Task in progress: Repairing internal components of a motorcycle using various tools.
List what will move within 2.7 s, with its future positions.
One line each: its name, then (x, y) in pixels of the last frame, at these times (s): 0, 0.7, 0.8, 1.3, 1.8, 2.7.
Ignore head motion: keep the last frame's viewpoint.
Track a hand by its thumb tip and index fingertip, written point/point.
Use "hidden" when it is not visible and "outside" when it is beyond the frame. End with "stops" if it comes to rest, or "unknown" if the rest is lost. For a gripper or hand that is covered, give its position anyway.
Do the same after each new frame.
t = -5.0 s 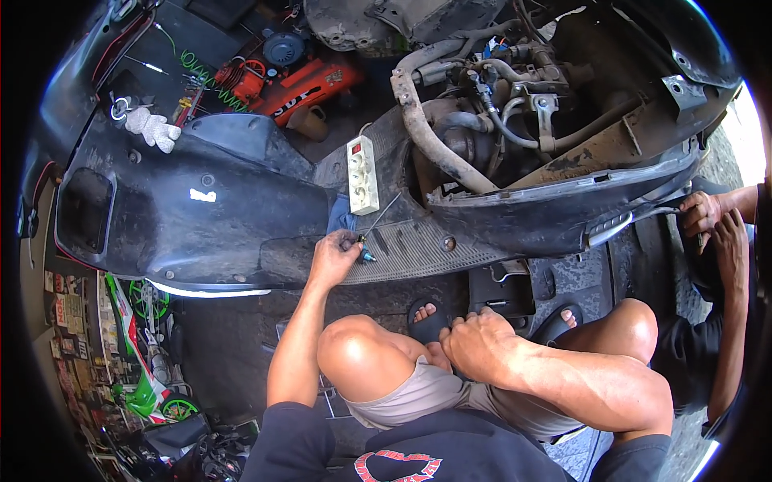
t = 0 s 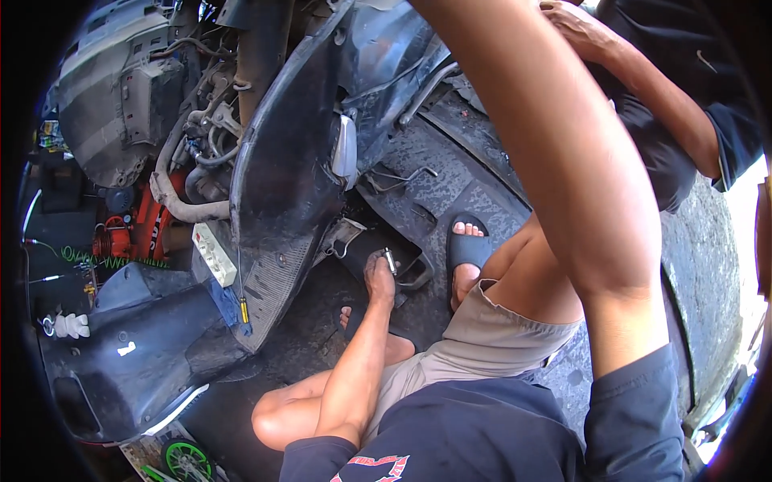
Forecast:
small silver cylindrical fuel pump: (390, 261) (392, 259) (392, 254) (400, 253) (417, 250) (329, 213)
left hand: (383, 258)/(391, 252) (403, 259)/(398, 259) (395, 253)/(391, 253) (369, 215)/(362, 213) (403, 255)/(423, 247) (340, 226)/(351, 198)
right hand: outside (399, 20)/(375, 20) (413, 24)/(388, 20) (431, 39)/(418, 23) (366, 61)/(360, 56) (334, 223)/(317, 195)

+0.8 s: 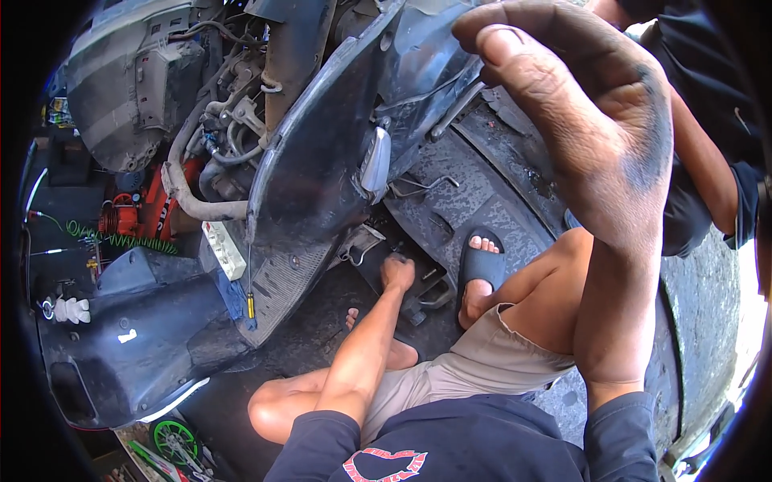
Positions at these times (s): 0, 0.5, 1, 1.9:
small silver cylindrical fuel pump: (402, 259) (413, 261) (432, 265) (354, 239)
left hand: (405, 258)/(401, 257) (381, 216)/(375, 214) (419, 270)/(439, 262) (362, 248)/(376, 218)
right hand: (491, 47)/(453, 33) (514, 74)/(493, 45) (422, 80)/(411, 69) (367, 265)/(344, 222)

